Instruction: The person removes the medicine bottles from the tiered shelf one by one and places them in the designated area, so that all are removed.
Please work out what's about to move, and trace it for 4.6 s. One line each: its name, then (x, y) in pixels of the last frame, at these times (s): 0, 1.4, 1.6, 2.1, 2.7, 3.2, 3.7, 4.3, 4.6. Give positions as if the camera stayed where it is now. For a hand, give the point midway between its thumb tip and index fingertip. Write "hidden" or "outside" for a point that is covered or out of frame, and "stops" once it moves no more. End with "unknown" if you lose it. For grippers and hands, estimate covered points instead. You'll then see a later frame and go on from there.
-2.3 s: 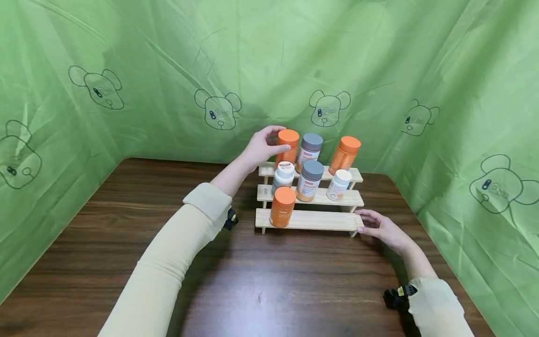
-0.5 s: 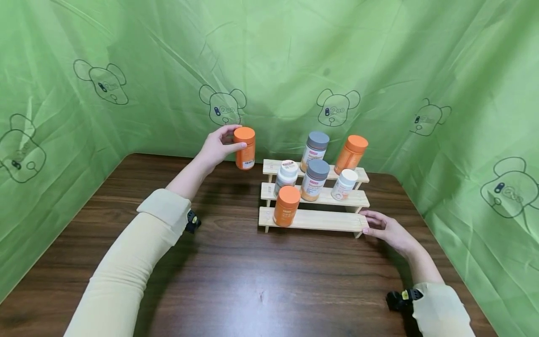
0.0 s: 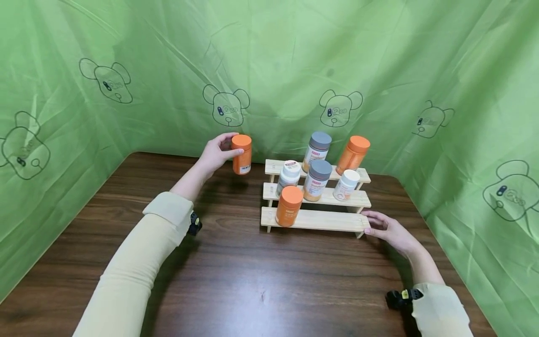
orange medicine bottle: (242, 154) (238, 167) stops
left hand: (239, 141) (234, 156) (233, 156) (231, 151) (235, 145) (249, 135) (267, 130) (292, 129) (303, 128)

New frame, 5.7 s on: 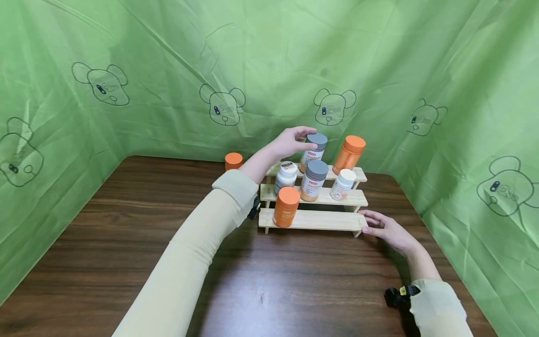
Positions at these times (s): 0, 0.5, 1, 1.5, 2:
gray-capped medicine bottle: (314, 152) (313, 152) (311, 151) (307, 142) (299, 133)
left hand: (317, 136) (317, 138) (314, 136) (310, 125) (304, 114)

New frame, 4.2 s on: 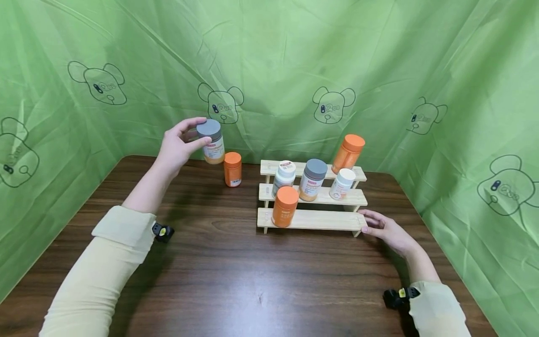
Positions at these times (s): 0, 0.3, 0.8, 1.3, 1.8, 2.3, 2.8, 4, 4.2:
gray-capped medicine bottle: (211, 141) (208, 146) (207, 158) (206, 167) (206, 168) (206, 170) (206, 170) (206, 170) hidden
left hand: (205, 127) (200, 131) (202, 145) (200, 155) (200, 156) (197, 148) (208, 138) (265, 103) (281, 99)

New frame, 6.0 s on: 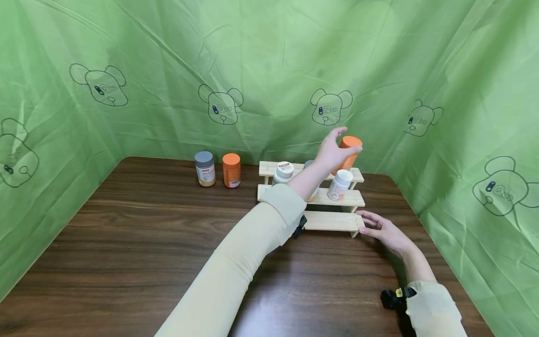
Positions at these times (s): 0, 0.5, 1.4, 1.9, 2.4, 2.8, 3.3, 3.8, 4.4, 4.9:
orange medicine bottle: (347, 154) (347, 155) (346, 156) (345, 154) (343, 155) (342, 149) (343, 142) (342, 135) (337, 133) (332, 131)
left hand: (355, 136) (358, 140) (353, 145) (351, 145) (349, 145) (348, 137) (349, 129) (348, 120) (344, 117) (337, 117)

